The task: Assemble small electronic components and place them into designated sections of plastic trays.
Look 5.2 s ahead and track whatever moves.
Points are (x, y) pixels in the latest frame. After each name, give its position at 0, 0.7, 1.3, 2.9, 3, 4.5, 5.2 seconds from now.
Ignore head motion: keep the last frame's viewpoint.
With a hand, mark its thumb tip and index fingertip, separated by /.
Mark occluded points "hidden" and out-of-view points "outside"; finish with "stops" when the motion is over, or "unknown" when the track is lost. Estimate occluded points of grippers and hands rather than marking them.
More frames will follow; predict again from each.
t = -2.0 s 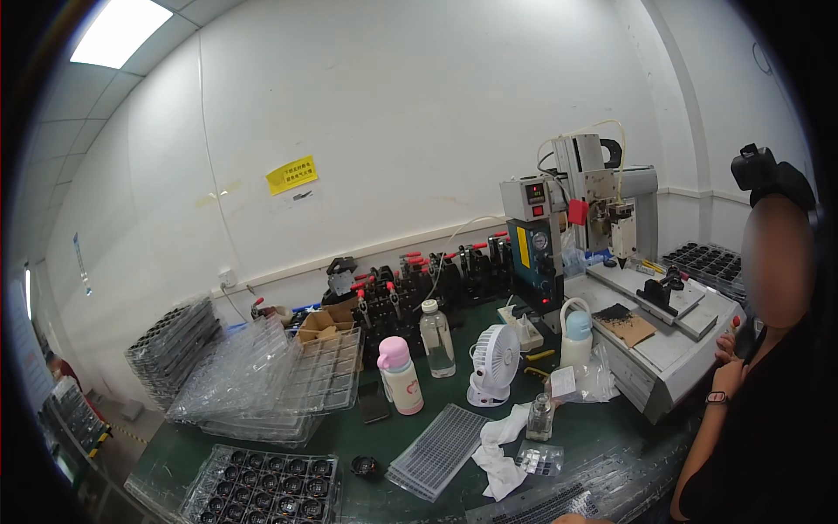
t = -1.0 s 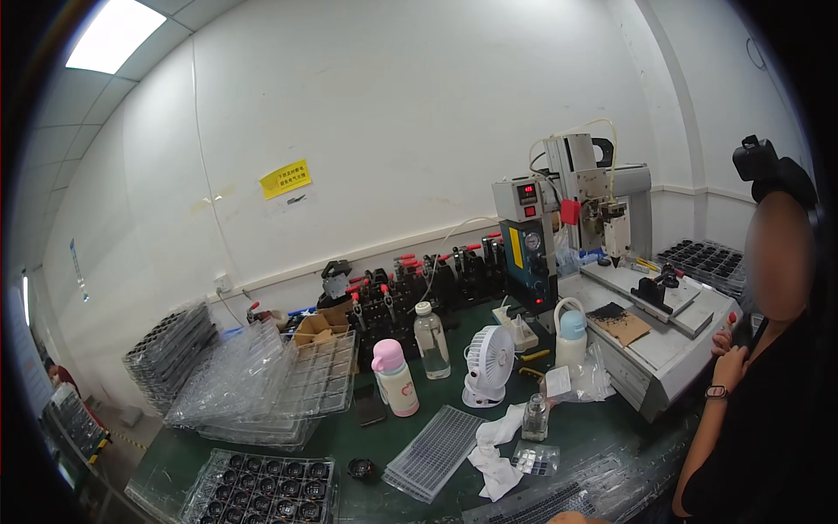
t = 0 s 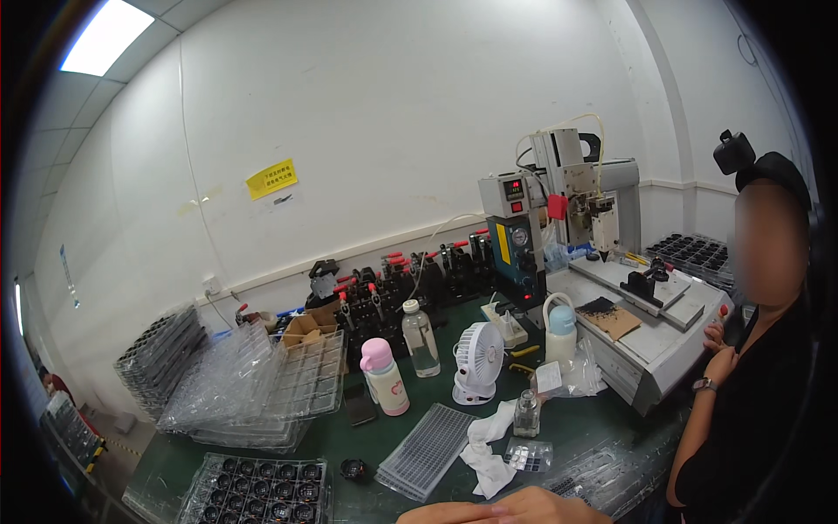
left hand: outside outside outside/(497, 512) outside outside/(489, 522) (498, 521)/(481, 508) outside
right hand: outside outside outside outside outside (478, 475)/(442, 471) (504, 490)/(484, 497)

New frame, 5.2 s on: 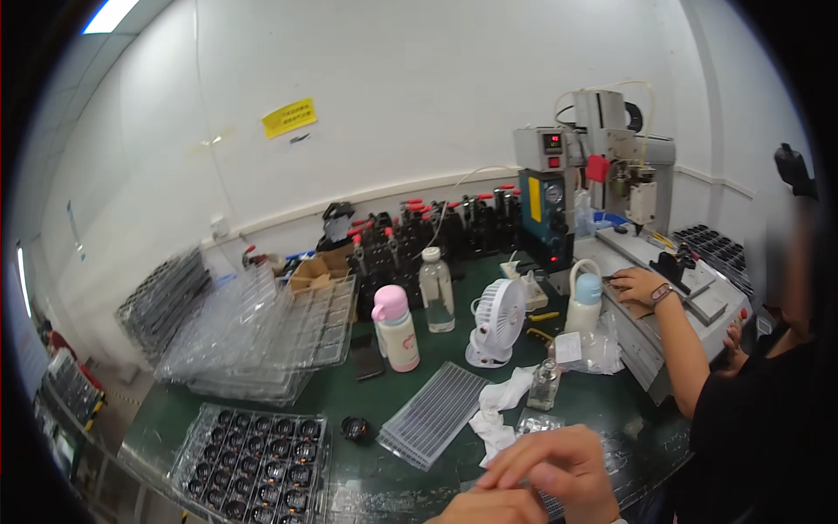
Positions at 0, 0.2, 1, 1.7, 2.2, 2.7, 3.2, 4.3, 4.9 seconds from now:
left hand: outside outside outside (456, 421)/(456, 377) (432, 431)/(451, 405) (396, 463)/(424, 465) outside (555, 450)/(522, 382) (504, 407)/(494, 362)
right hand: (533, 479)/(505, 483) (562, 465)/(529, 475) (557, 465)/(533, 479) (539, 438)/(518, 445) (564, 459)/(504, 501) (684, 384)/(660, 369) (668, 388)/(657, 364) (525, 369)/(502, 330) (523, 481)/(532, 418)

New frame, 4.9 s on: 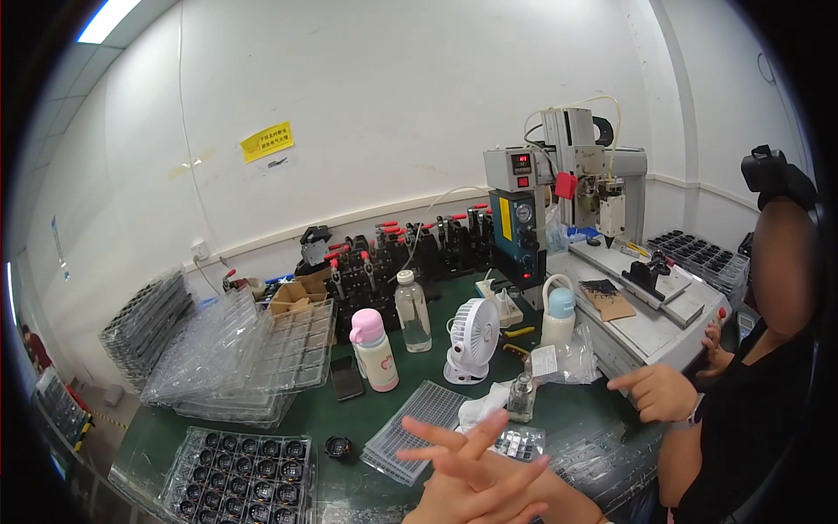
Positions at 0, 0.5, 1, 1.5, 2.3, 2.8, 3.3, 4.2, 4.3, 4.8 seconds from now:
left hand: (486, 419)/(473, 376) (416, 479)/(391, 455) (425, 484)/(405, 479) (433, 481)/(410, 484) (505, 490)/(515, 453) (476, 486)/(467, 406) outside/(519, 456) (463, 482)/(456, 405) (457, 467)/(455, 399) (394, 442)/(439, 470)
right hand: (508, 489)/(513, 429) (521, 485)/(522, 450) (491, 492)/(507, 491) (522, 471)/(542, 476) (506, 522)/(538, 470) (448, 504)/(441, 406) (507, 479)/(491, 426) (450, 473)/(414, 435) (443, 457)/(410, 440) (420, 475)/(415, 440)

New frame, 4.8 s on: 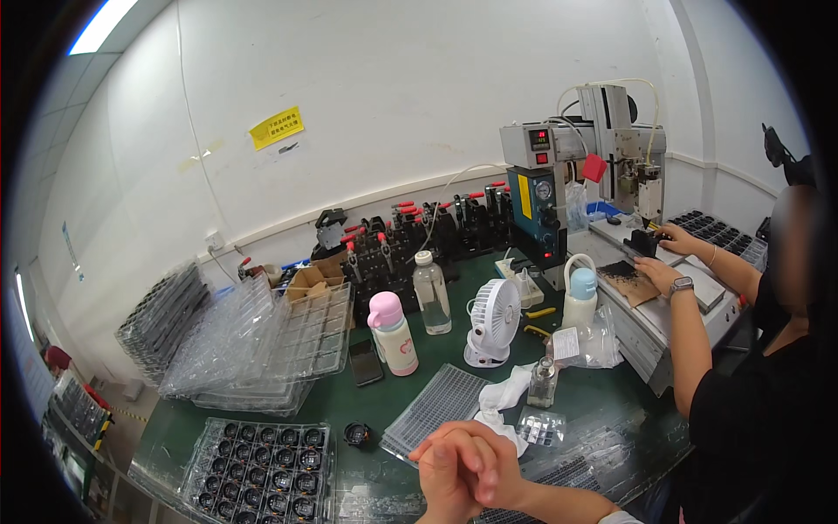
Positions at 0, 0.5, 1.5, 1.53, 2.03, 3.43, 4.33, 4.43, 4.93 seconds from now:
left hand: (410, 435)/(456, 463) (406, 447)/(430, 493) (421, 451)/(461, 453) (420, 449)/(461, 454) (436, 430)/(468, 408) (522, 485)/(505, 411) (519, 458)/(522, 422) (514, 462)/(518, 433) (500, 436)/(495, 418)
right hand: (436, 468)/(432, 432) (436, 469)/(439, 455) (434, 494)/(433, 487) (435, 497)/(435, 488) (458, 472)/(442, 450) (462, 475)/(422, 441) (709, 368)/(676, 312) (592, 387)/(599, 384) (585, 441)/(590, 437)

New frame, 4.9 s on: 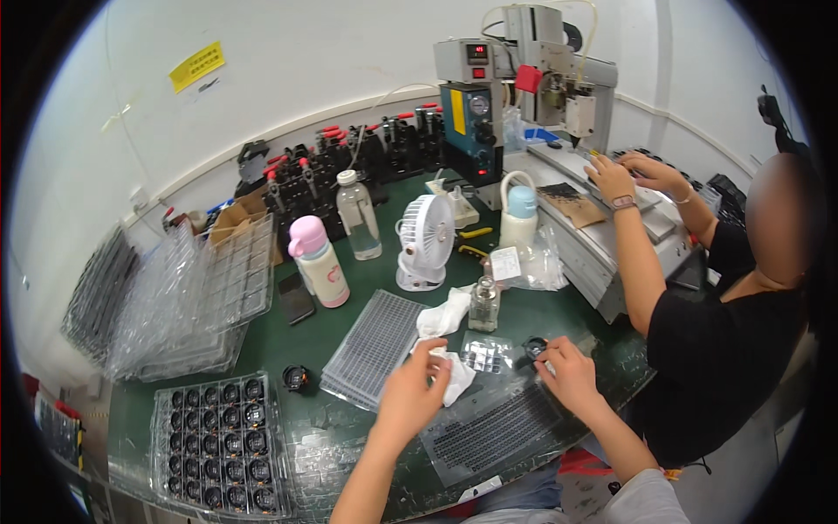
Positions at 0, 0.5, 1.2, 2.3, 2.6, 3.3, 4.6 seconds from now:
round black electronic component: (536, 348) (407, 372) (404, 378) (427, 389) (434, 396) stops
left hand: (448, 365)/(441, 345) (393, 372)/(389, 360) (392, 369)/(403, 363) (418, 376)/(429, 369) (429, 382)/(438, 375) stops
right hand: (540, 368)/(545, 363) (440, 402)/(439, 382) (469, 429)/(465, 420) (459, 390)/(456, 386) (458, 393)/(452, 390) stops

